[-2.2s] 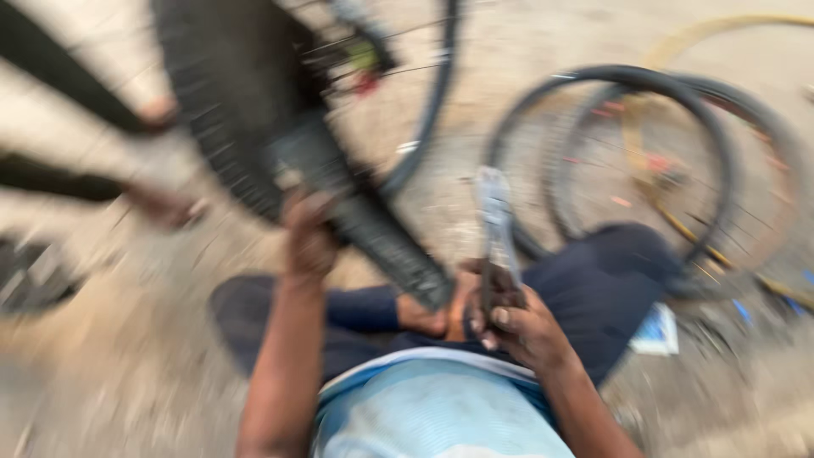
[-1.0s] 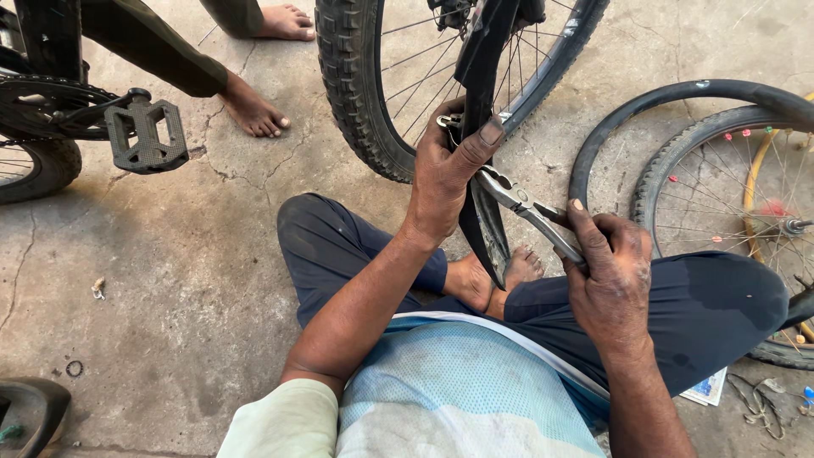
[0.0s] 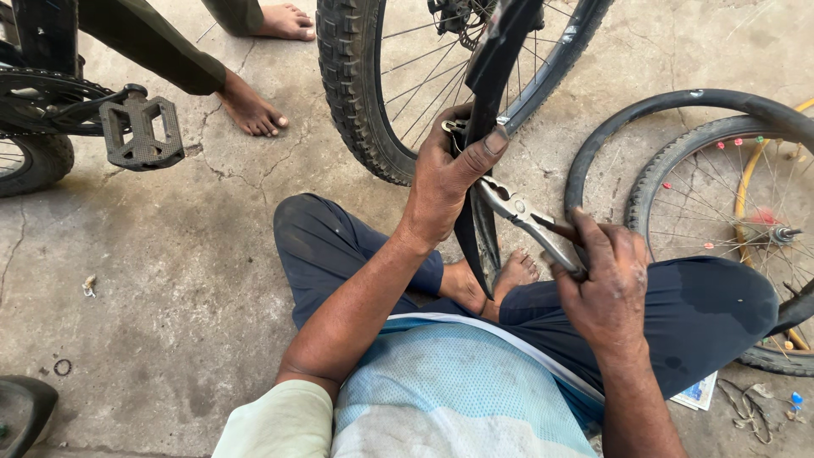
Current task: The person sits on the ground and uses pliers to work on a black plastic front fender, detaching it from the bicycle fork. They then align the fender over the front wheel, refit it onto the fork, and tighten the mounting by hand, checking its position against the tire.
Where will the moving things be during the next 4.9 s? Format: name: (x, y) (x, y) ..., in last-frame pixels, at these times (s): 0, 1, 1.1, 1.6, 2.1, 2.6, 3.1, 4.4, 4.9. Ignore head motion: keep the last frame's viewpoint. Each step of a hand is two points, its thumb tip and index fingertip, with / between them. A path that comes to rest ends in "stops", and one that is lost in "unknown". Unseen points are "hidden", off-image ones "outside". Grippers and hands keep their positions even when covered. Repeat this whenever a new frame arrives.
black plastic bicycle fender: (485, 112) (495, 116) (495, 116) (557, 160) (467, 127) (480, 121) (499, 133) (479, 145) (496, 148)
steel combination pliers: (524, 214) (523, 216) (524, 215) (544, 207) (566, 187) (482, 218) (480, 218) (490, 221) (485, 230)
left hand: (499, 145)/(484, 116) (503, 145)/(494, 115) (505, 145)/(494, 116) (514, 204)/(544, 169) (438, 103)/(468, 94) (462, 107)/(465, 91) (487, 134)/(492, 124) (455, 104)/(484, 101) (484, 130)/(508, 128)
right hand: (550, 261)/(578, 214) (550, 264)/(568, 205) (550, 259)/(571, 207) (590, 183)/(590, 170) (542, 260)/(540, 225) (483, 307)/(468, 262) (489, 314)/(474, 236) (517, 278)/(512, 229) (494, 273)/(508, 250)

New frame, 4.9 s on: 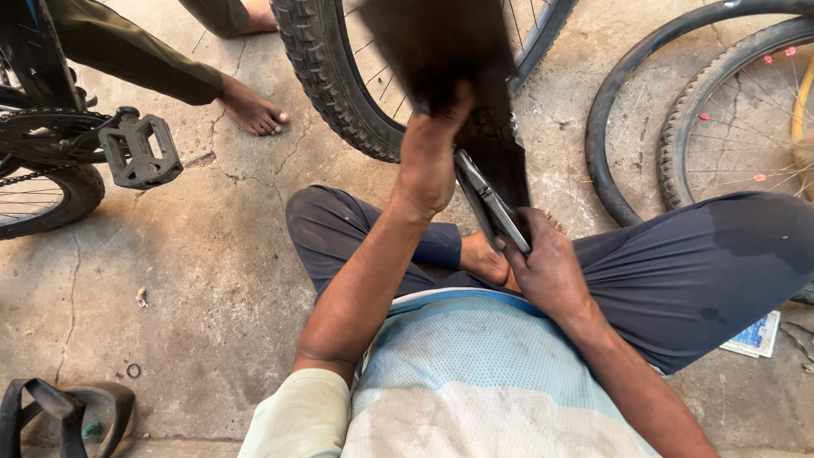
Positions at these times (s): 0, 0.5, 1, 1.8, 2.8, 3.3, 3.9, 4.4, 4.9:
black plastic bicycle fender: (477, 108) (462, 109) (466, 109) (475, 132) (453, 104) (465, 125) (456, 120) (480, 125) (493, 141)
steel combination pliers: (488, 196) (496, 189) (499, 185) (491, 203) (473, 194) (480, 205) (471, 200) (476, 201) (484, 215)
left hand: (459, 90)/(489, 84) (429, 81)/(466, 78) (432, 81)/(464, 76) (453, 107)/(479, 102) (405, 88)/(446, 64) (442, 111)/(475, 99) (428, 104)/(476, 90) (446, 110)/(490, 100) (464, 140)/(482, 131)
right hand: (502, 240)/(515, 214) (531, 235)/(541, 189) (539, 236)/(548, 180) (515, 237)/(526, 219) (479, 271)/(482, 206) (478, 271)/(478, 210) (488, 268)/(470, 240) (479, 261)/(482, 200) (482, 261)/(479, 248)

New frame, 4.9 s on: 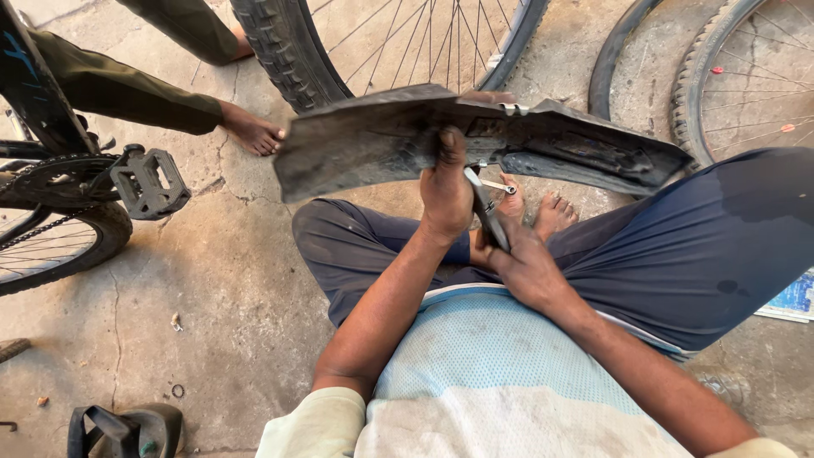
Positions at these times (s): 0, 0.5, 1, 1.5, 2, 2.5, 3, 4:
black plastic bicycle fender: (481, 132) (477, 129) (488, 135) (489, 157) (446, 109) (414, 95) (423, 105) (467, 109)
steel combination pliers: (485, 207) (481, 198) (486, 206) (491, 218) (478, 199) (552, 190) (496, 181) (548, 136)
left hand: (450, 136)/(469, 123) (449, 130)/(485, 109) (469, 167)/(477, 141) (485, 171)/(495, 155) (411, 99)/(441, 94) (358, 59)/(411, 45) (373, 76)/(433, 64) (447, 68)/(487, 79)
right hand: (487, 254)/(484, 241) (478, 258)/(464, 223) (481, 254)/(475, 233) (478, 247)/(476, 253) (486, 255)/(469, 233) (528, 250)/(522, 202) (519, 262)/(485, 218) (607, 176)/(567, 113)

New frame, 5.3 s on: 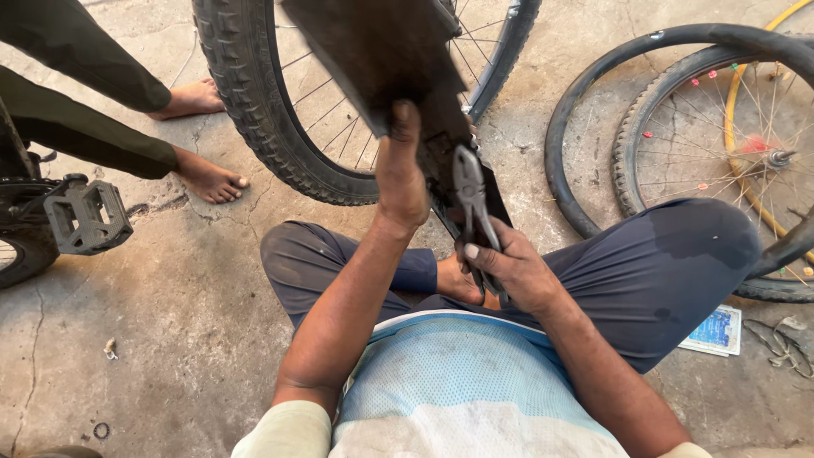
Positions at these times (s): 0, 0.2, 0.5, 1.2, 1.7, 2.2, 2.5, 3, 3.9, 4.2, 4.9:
black plastic bicycle fender: (435, 134) (429, 132) (437, 144) (450, 154) (455, 153) (403, 121) (424, 135) (424, 133) (479, 127) (487, 113) (487, 112)
steel combination pliers: (472, 193) (475, 194) (472, 195) (478, 207) (481, 192) (501, 246) (567, 133) (522, 140) (542, 149) (537, 145) (551, 173)
left hand: (400, 109)/(446, 101) (391, 102)/(436, 95) (409, 120)/(452, 124) (451, 142)/(452, 125) (451, 146)/(457, 139) (392, 98)/(405, 91) (405, 84)/(429, 67) (421, 96)/(439, 82) (491, 112)/(489, 120) (507, 135)/(487, 80) (468, 175)/(474, 94)
right hand: (464, 247)/(459, 238) (467, 249)/(460, 236) (469, 249)/(458, 233) (470, 247)/(467, 258) (471, 235)/(477, 237) (490, 302)/(479, 261) (562, 189)/(566, 147) (587, 185)/(556, 114) (575, 192)/(575, 141) (551, 184)/(563, 149) (547, 205)/(529, 188)

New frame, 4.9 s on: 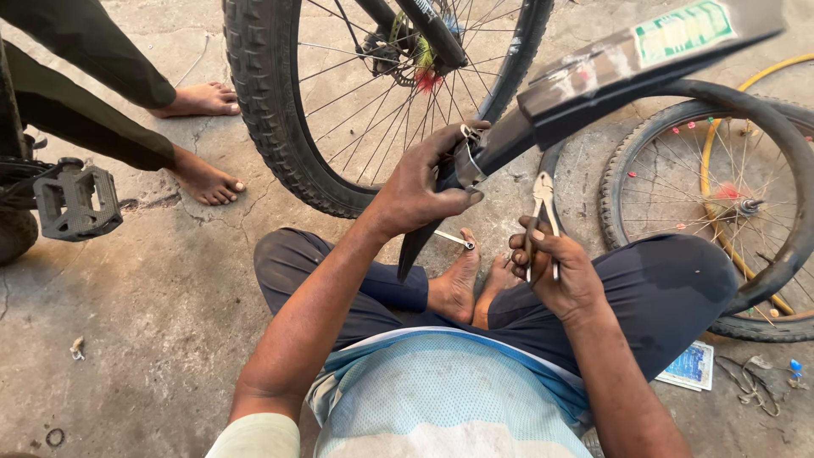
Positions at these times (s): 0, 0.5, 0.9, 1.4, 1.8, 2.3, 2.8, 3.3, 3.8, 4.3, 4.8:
black plastic bicycle fender: (490, 146) (447, 139) (448, 149) (449, 156) (451, 158) (455, 156) (480, 151) (453, 153) (479, 167) (500, 185) (505, 181)
steel combination pliers: (543, 206) (498, 217) (487, 215) (493, 226) (493, 223) (495, 220) (491, 218) (540, 211) (527, 208) (536, 221) (526, 221)
left hand: (468, 203)/(479, 128) (440, 179)/(465, 123) (449, 200)/(482, 143) (465, 201)/(490, 159) (474, 195)/(494, 169) (478, 206)/(496, 165) (519, 205)/(487, 155) (468, 181)/(471, 143) (482, 203)/(482, 161) (488, 217)/(484, 198) (497, 212)/(496, 167)
right hand: (538, 237)/(521, 219) (506, 310)/(469, 251) (501, 298)/(469, 252) (510, 292)/(464, 280) (491, 283)/(463, 274) (506, 283)/(465, 260) (480, 257)/(490, 244) (513, 265)/(514, 241) (545, 251)/(556, 194) (559, 258)/(559, 203) (536, 251)/(548, 212)

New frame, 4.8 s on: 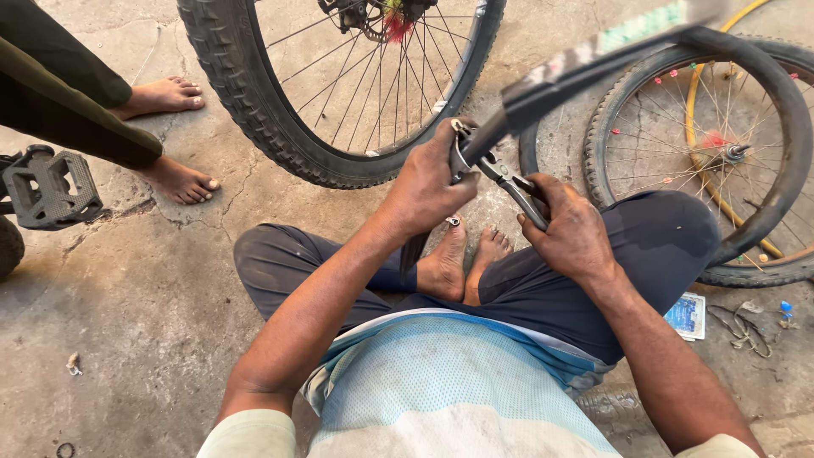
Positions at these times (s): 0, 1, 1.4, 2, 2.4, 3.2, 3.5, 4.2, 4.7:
black plastic bicycle fender: (481, 142) (477, 141) (498, 153) (457, 134) (473, 140) (472, 142) (475, 144) (458, 131) (472, 130)
steel combination pliers: (509, 184) (506, 177) (520, 191) (499, 178) (505, 173) (504, 174) (503, 178) (484, 192) (484, 191)
left hand: (476, 178)/(470, 129) (480, 189)/(468, 126) (489, 190)/(478, 130) (454, 172)/(453, 131) (460, 176)/(467, 124) (462, 180)/(466, 127) (464, 179)/(466, 131) (450, 173)/(430, 105) (459, 168)/(442, 110)
right hand: (521, 215)/(531, 172) (508, 215)/(523, 172) (519, 212)/(535, 173) (516, 221)/(528, 163) (517, 216)/(531, 159) (510, 213)/(529, 165) (510, 214)/(526, 177) (508, 236)/(508, 180) (492, 226)/(507, 183)

